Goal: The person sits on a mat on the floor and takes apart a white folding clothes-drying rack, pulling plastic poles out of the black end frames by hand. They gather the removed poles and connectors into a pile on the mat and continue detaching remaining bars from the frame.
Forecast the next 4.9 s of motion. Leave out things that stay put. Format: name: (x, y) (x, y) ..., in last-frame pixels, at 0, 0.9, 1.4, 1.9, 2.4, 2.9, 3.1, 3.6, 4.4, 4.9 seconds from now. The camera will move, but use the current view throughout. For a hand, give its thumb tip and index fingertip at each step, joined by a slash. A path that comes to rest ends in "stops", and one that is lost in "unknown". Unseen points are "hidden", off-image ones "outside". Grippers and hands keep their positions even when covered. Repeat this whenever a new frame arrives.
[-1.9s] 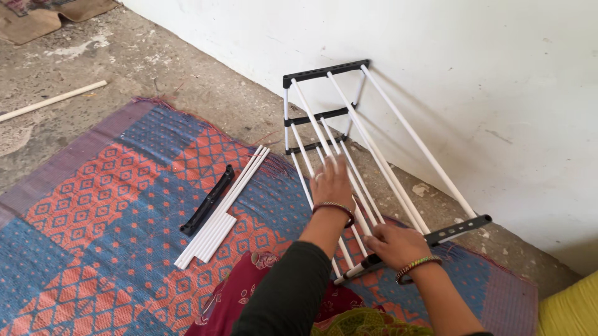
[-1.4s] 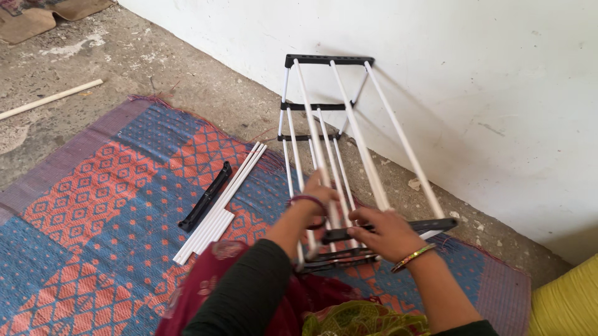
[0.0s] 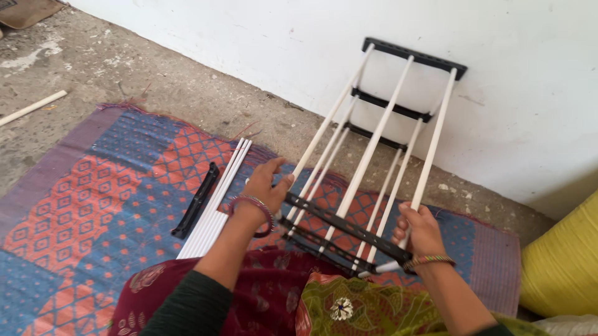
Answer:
white pole rack with black end frames: (369, 159) (343, 146) (341, 151) (340, 150) (355, 159) (355, 155) (358, 155) (348, 159) (363, 152) (360, 153)
left hand: (292, 177)/(282, 158) (342, 207)/(343, 215) (345, 209)/(348, 218) (337, 216)/(338, 218) (309, 204)/(311, 204) (311, 200)/(326, 212) (319, 211)/(329, 212) (252, 188)/(243, 194) (281, 182)/(277, 192) (285, 182)/(280, 194)
right hand: (401, 204)/(404, 207) (386, 165)/(373, 176) (382, 165)/(370, 177) (362, 181)/(360, 190) (338, 168)/(342, 173) (351, 164)/(339, 171) (348, 168)/(336, 176) (346, 164)/(367, 153) (305, 147)/(297, 157) (304, 151)/(296, 161)

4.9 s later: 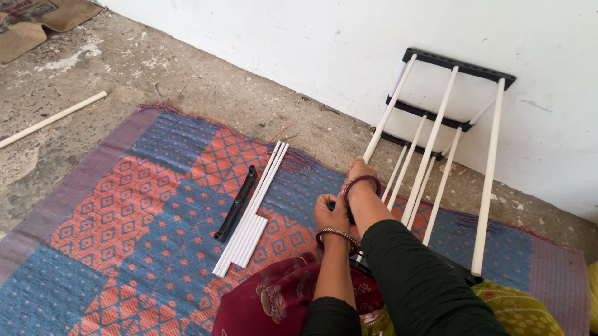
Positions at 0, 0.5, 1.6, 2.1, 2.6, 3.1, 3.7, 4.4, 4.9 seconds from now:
white pole rack with black end frames: (425, 163) (427, 166) (429, 161) (420, 170) (422, 173) (422, 175) (420, 176) (422, 166) (415, 176)
left hand: (341, 191)/(336, 202) (352, 195)/(342, 202) (325, 204)/(360, 200) (333, 203)/(363, 200) (344, 200)/(364, 208) (344, 226)/(346, 218) (353, 225)/(354, 228) (359, 223)/(356, 217) (313, 224)/(303, 198)
right hand: (359, 158)/(351, 169) (366, 153)/(360, 165) (374, 149)/(362, 161) (369, 149)/(359, 162) (371, 151)/(361, 163) (344, 208)/(344, 192) (342, 231)/(359, 223) (347, 228)/(355, 223) (394, 247)/(394, 186)

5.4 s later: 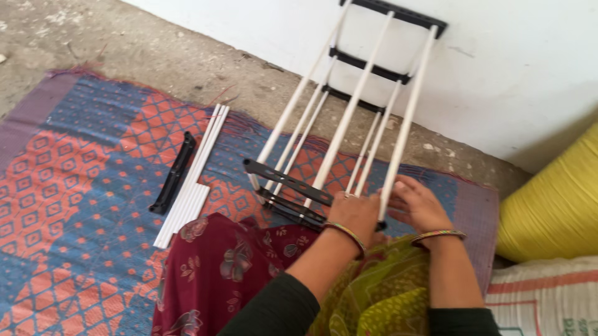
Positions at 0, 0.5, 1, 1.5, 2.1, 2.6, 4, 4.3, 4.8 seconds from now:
white pole rack with black end frames: (346, 117) (338, 117) (337, 112) (336, 112) (347, 118) (345, 120) (363, 75) (354, 73) (347, 79)
left hand: (386, 243)/(371, 208) (368, 218)/(351, 210) (374, 216)/(356, 211) (372, 219)/(354, 215) (269, 168)/(254, 151) (288, 153)/(270, 128) (243, 145)/(239, 157) (242, 156)/(255, 165) (262, 179)/(271, 185)
right hand: (399, 186)/(391, 182) (345, 225)/(352, 208) (339, 222)/(343, 214) (343, 225)/(342, 219) (408, 193)/(418, 158) (380, 143)/(420, 116) (395, 98)/(396, 69) (287, 126)/(280, 118) (259, 158)/(258, 146)

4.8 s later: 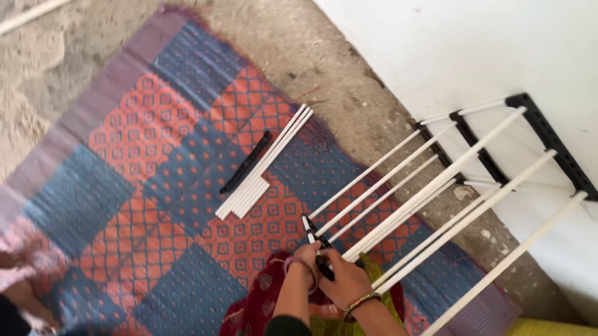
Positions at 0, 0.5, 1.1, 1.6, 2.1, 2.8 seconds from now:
white pole rack with black end frames: (439, 205) (448, 215) (450, 211) (449, 202) (443, 213) (438, 221)
left hand: (317, 237)/(323, 243) (329, 238)/(332, 248) (330, 223)/(332, 231) (326, 229)/(327, 239) (324, 229)/(325, 231) (317, 221)/(317, 230)
right hand: (322, 277)/(325, 251) (335, 284)/(326, 254) (339, 282)/(325, 247) (346, 257)/(343, 227) (323, 265)/(329, 258) (319, 276)/(330, 262)

